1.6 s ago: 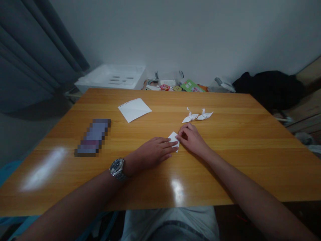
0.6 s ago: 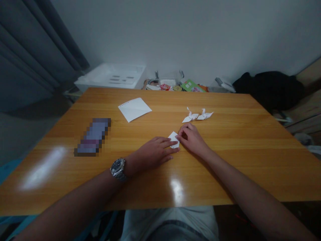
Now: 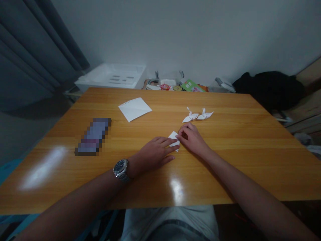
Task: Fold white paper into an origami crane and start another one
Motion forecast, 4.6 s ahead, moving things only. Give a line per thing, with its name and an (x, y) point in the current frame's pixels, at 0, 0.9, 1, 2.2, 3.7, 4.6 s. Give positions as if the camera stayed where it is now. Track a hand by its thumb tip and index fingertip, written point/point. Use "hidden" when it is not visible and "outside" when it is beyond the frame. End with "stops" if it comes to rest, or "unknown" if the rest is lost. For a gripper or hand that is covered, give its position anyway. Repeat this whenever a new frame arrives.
left hand: (175, 158)/(180, 148) (173, 159)/(179, 148) (173, 159)/(179, 148) (170, 150)/(172, 144) (165, 143)/(168, 139) (169, 142)/(168, 141)
right hand: (177, 135)/(179, 136) (179, 136)/(180, 133) (180, 134)/(180, 133) (178, 141)/(175, 137) (177, 145)/(171, 140) (174, 150)/(168, 144)

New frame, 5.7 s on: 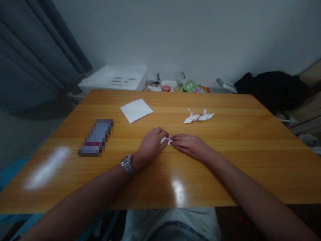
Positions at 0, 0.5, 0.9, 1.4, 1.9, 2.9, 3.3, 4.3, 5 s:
partly folded white origami paper: (168, 141) (172, 139) (172, 139) (172, 138) stops
left hand: (169, 139)/(169, 139) (170, 148)/(173, 142) (170, 152)/(172, 141) (170, 152)/(174, 140) (172, 155)/(175, 141) stops
right hand: (176, 147)/(169, 146) (182, 142)/(175, 142) (180, 144)/(176, 140) (181, 145)/(175, 140) (183, 142)/(178, 139) (186, 141)/(179, 137) (186, 141)/(179, 138) (186, 142)/(178, 138) (183, 146)/(173, 140)

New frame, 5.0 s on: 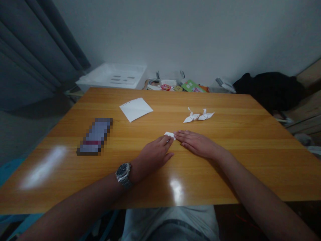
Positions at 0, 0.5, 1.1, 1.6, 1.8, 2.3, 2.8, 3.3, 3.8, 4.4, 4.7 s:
left hand: (173, 153)/(174, 140) (170, 150)/(171, 140) (168, 151)/(171, 143) (167, 152)/(171, 145) (167, 152)/(171, 147) (167, 153)/(172, 143) (170, 155)/(173, 141) (170, 154)/(172, 141) (168, 148)/(171, 136) (170, 152)/(173, 137) (169, 151)/(170, 136)
right hand: (182, 145)/(173, 139) (182, 144)/(174, 137) (182, 144)/(173, 137) (182, 144)/(173, 138) (182, 144)/(173, 138) (179, 153)/(172, 138) (182, 151)/(177, 134) (183, 148)/(178, 134) (177, 157)/(172, 142) (178, 147)/(173, 134) (178, 147)/(172, 134)

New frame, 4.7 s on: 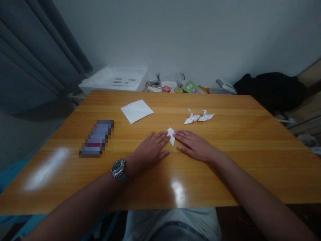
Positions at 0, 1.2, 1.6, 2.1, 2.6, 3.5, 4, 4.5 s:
partly folded white origami paper: (171, 136) (171, 136) (171, 136) (173, 137) (177, 141) (178, 141) (177, 140) (173, 145)
left hand: (170, 152)/(170, 138) (168, 153)/(173, 143) (169, 152)/(173, 143) (169, 152)/(173, 143) (173, 159)/(179, 148) (174, 161)/(181, 151) (174, 159)/(179, 149) (171, 148)/(171, 137)
right hand: (179, 149)/(173, 136) (179, 149)/(173, 136) (179, 147)/(173, 137) (180, 140)/(174, 134) (179, 137)/(179, 138) (179, 137)/(179, 136) (181, 137)/(178, 133) (176, 142)/(174, 139)

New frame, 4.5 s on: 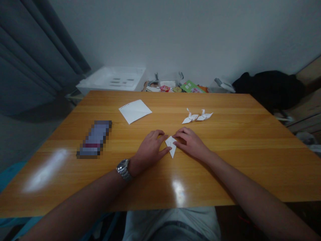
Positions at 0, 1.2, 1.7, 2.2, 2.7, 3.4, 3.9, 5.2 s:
left hand: (170, 148)/(169, 137) (171, 144)/(170, 136) (171, 143)/(168, 134) (172, 144)/(169, 136) (172, 145)/(171, 142) (171, 142)/(169, 140) stops

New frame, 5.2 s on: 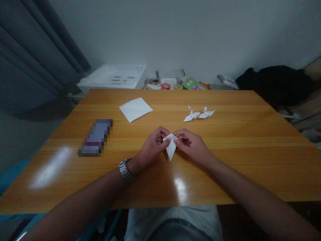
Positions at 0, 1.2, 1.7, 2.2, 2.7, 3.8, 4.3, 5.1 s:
right hand: (175, 141)/(172, 137) (175, 141)/(176, 144) (175, 142)/(176, 140) stops

